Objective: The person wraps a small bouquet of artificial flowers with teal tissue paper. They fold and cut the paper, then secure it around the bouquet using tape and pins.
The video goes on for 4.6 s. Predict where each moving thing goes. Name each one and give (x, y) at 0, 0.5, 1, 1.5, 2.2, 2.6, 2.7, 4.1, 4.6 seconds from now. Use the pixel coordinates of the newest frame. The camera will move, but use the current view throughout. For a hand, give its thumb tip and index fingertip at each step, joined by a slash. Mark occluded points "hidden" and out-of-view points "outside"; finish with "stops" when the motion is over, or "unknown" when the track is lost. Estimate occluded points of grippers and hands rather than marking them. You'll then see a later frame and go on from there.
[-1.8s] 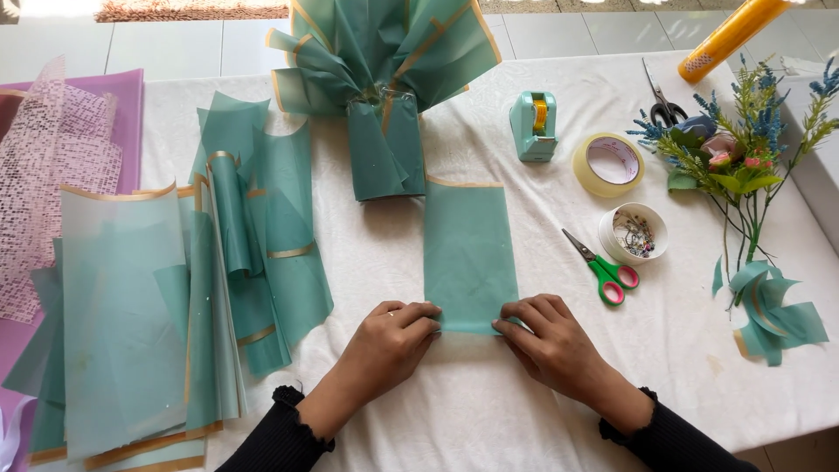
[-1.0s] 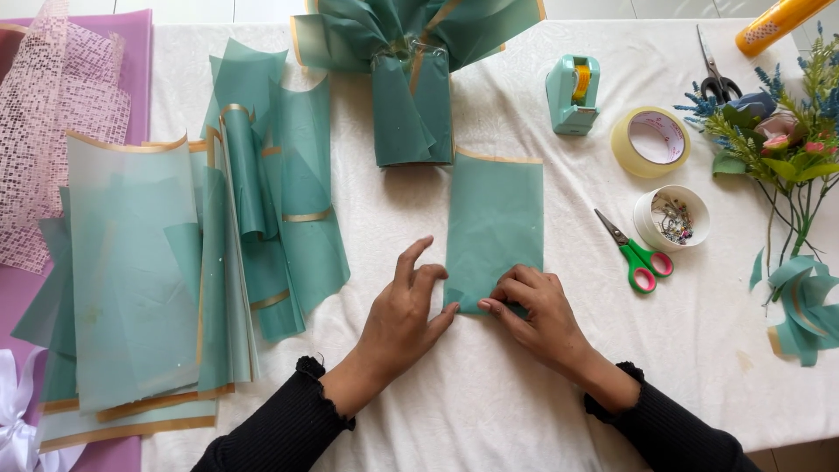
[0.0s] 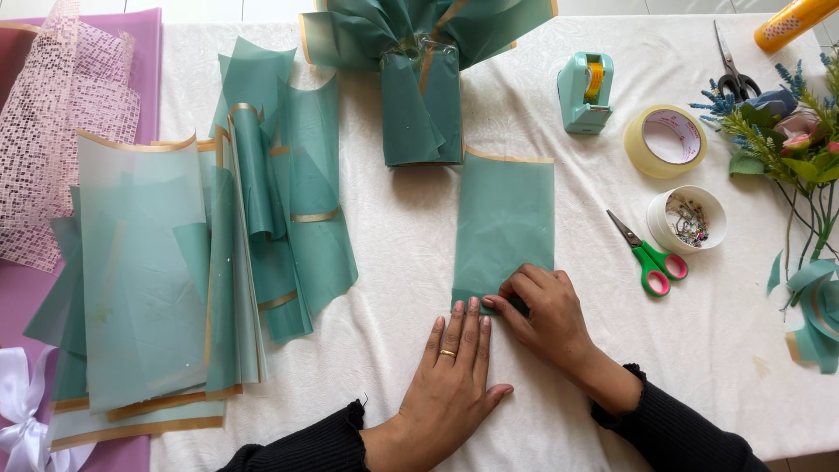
small teal paper sheet with gold edge: (505, 229) (503, 233) (506, 236) (508, 235) (510, 235) (508, 238) (507, 236) (523, 229) (512, 252)
left hand: (512, 383)/(487, 317) (524, 383)/(493, 309) (531, 389)/(509, 311) (498, 369)/(480, 310) (518, 387)/(490, 316) (541, 392)/(519, 309) (532, 393)/(507, 308) (491, 299)/(494, 296) (524, 337)/(518, 335)
right hand: (488, 296)/(507, 302) (499, 298)/(505, 300) (539, 307)/(540, 297) (546, 305)/(538, 306) (552, 335)/(542, 321) (556, 345)/(546, 322) (557, 346)/(546, 324) (533, 302)/(519, 299) (532, 333)/(537, 340)

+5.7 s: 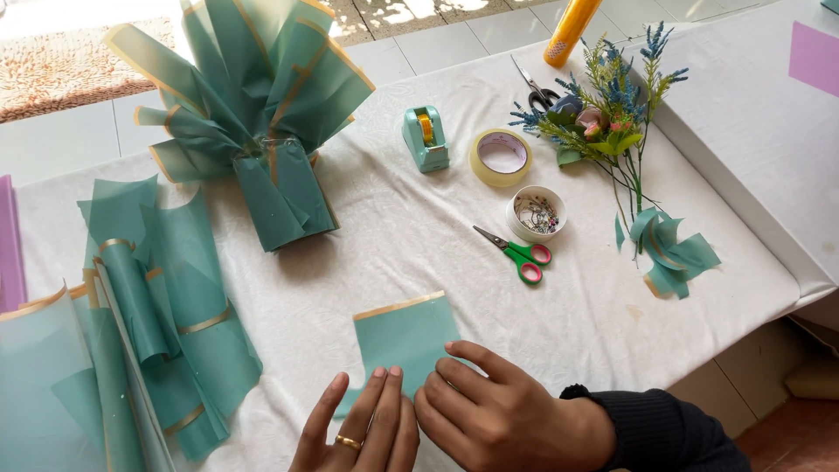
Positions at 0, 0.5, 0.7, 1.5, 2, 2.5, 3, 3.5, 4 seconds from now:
small teal paper sheet with gold edge: (406, 351) (451, 387) (412, 409) (415, 361) (279, 358) (325, 377) (351, 415) (320, 423) (237, 287)
green-handled scissors: (516, 253) (516, 253) (516, 253) (516, 253) (516, 253) (520, 269) (423, 330) (417, 342) (410, 259)
left hand: (398, 408)/(404, 406) (252, 420)/(273, 414) (336, 448)/(351, 357) (390, 322)/(397, 319) (294, 359)/(295, 333) (346, 296)/(351, 281) (373, 335)/(387, 314) (363, 337)/(354, 295) (410, 416)/(360, 302)
right hand: (426, 405)/(429, 397) (494, 408)/(507, 395) outside (462, 265)/(439, 255) (537, 83)/(539, 78) (536, 280)/(535, 263) (450, 352)/(439, 318) (447, 354)/(432, 325) (389, 279)/(421, 260)

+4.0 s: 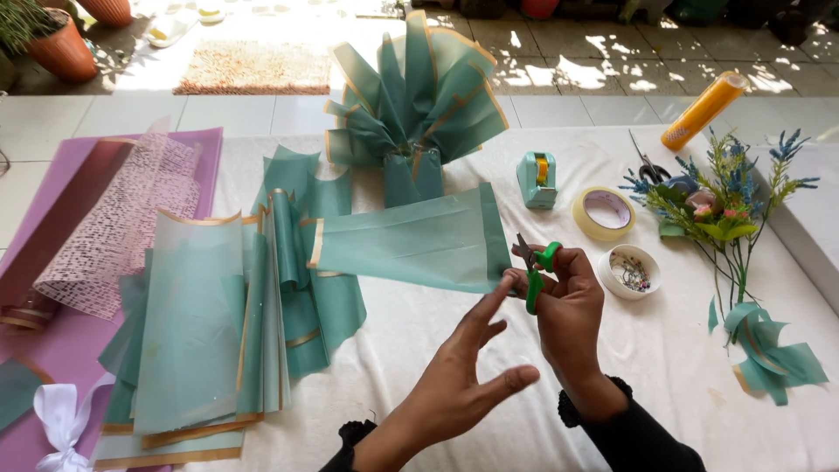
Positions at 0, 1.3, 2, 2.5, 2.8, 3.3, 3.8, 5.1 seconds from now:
small teal paper sheet with gold edge: (409, 241) (379, 313) (378, 315) (416, 307) (415, 307) (405, 316) (401, 311) (414, 319)
green-handled scissors: (534, 266) (478, 419) (475, 418) (487, 416) (493, 414) (493, 415) (496, 416) (505, 395)
left hand: (535, 368)/(508, 274) (442, 342)/(436, 312) (442, 346)/(438, 317) (465, 357)/(452, 335) (466, 360)/(460, 337) (469, 362)/(452, 325) (476, 368)/(459, 331) (487, 374)/(478, 340)
right hand: (513, 277)/(545, 268) (477, 465)/(459, 466) (472, 462)/(431, 458) (483, 461)/(459, 450) (500, 459)/(473, 454) (505, 465)/(480, 466) (513, 465)/outside (513, 437)/(492, 453)

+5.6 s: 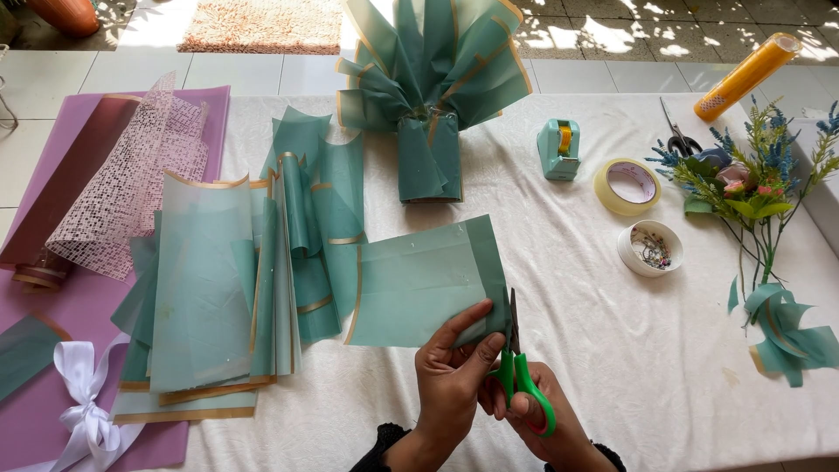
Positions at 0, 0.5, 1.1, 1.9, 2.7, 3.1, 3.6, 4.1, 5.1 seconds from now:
small teal paper sheet with gold edge: (426, 286) (422, 288) (462, 296) (448, 353) (451, 373) (452, 377) (452, 386) (453, 383) (465, 367)
green-handled scissors: (515, 361) (515, 360) (528, 386) (513, 405) (518, 412) (521, 418) (525, 411) (524, 412) (547, 403)
left hand: (500, 340)/(493, 305) (500, 340)/(494, 306) (441, 361)/(386, 190) (468, 347)/(514, 304) (473, 366)/(509, 318) (475, 372)/(510, 324) (477, 376)/(513, 325) (469, 374)/(503, 326) (496, 341)/(507, 304)
right hand: (518, 399)/(503, 415) (516, 399)/(505, 417) (512, 431)/(543, 423) (512, 458)/(535, 442) (548, 457)/(543, 463) (555, 463)/(545, 468) (544, 449)/(531, 458) (522, 431)/(548, 419) (521, 434)/(542, 447)

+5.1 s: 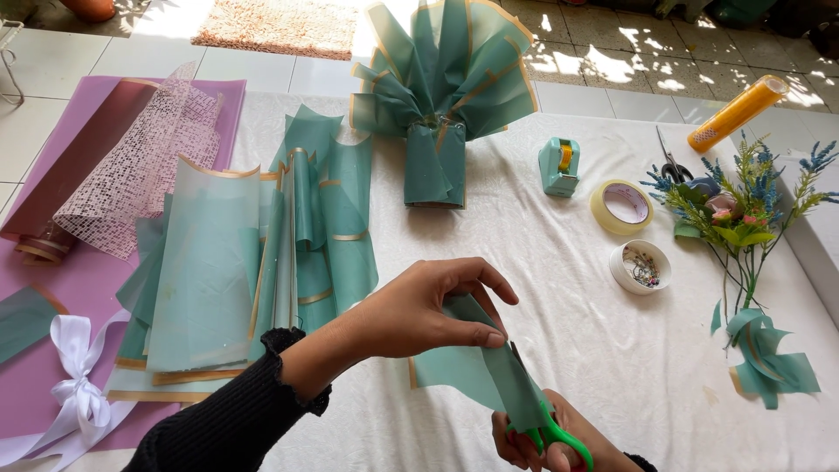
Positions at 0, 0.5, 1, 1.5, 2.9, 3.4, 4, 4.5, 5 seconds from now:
small teal paper sheet with gold edge: (469, 364) (476, 367) (466, 375) (464, 375) (456, 371) (451, 375) stops
green-handled scissors: (540, 409) (539, 418) (528, 414) (520, 423) (513, 419) (504, 415) stops
left hand: (501, 341)/(512, 308) (498, 363)/(511, 319) (482, 366)/(494, 316) (477, 371)/(489, 319) (483, 391)/(502, 341) (478, 400)/(499, 345) (483, 408)/(509, 288) (482, 407)/(507, 285) (482, 411)/(501, 284)
right hand: (514, 437)/(533, 452) (553, 457)/outside (572, 452)/(537, 463) (557, 449)/(524, 471) (548, 457)/outside (534, 438)/(476, 437) (540, 440)/(486, 435) (539, 443)/(474, 424) (540, 441)/(479, 429)

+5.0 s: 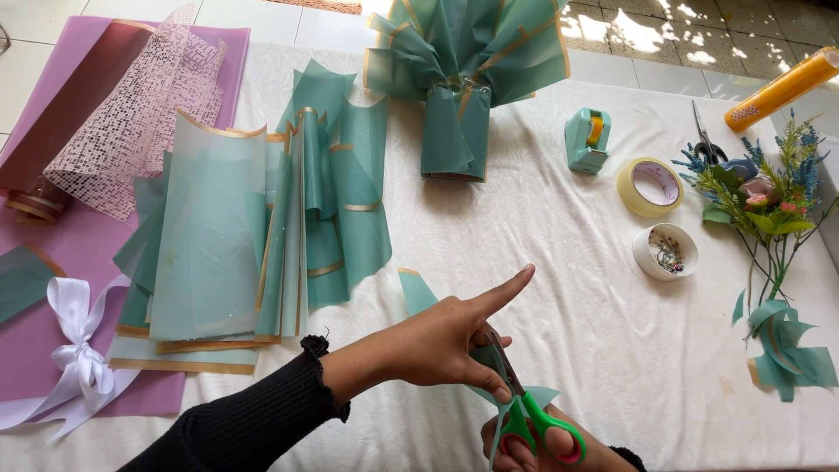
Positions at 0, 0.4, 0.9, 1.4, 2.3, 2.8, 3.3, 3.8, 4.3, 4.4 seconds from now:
small teal paper sheet with gold edge: (472, 361) (466, 367) (456, 295) (513, 329) (501, 197) (511, 169) (496, 173) (495, 151) (473, 285) (474, 277)
green-handled scissors: (523, 397) (526, 399) (572, 291) (576, 263) stops
narrow teal paper strip: hidden hidden (489, 285) (520, 294) (749, 283) stops
left hand: (507, 402)/(531, 267) (508, 402)/(526, 269) (469, 272)/(460, 208) (555, 302)/(558, 253) (494, 149)/(489, 119) (469, 181)/(444, 129) (458, 175)/(443, 143) (467, 165)/(460, 132) (441, 282)/(413, 227) (440, 281)/(432, 245)
right hand: (562, 432)/(494, 413) (562, 438)/(481, 387) (551, 328)/(580, 298) (557, 315)/(553, 298) (524, 232)/(518, 200) (543, 180)/(538, 178) (558, 174)/(540, 185) (552, 197)/(550, 186) (508, 302)/(512, 267) (508, 296)/(516, 264)

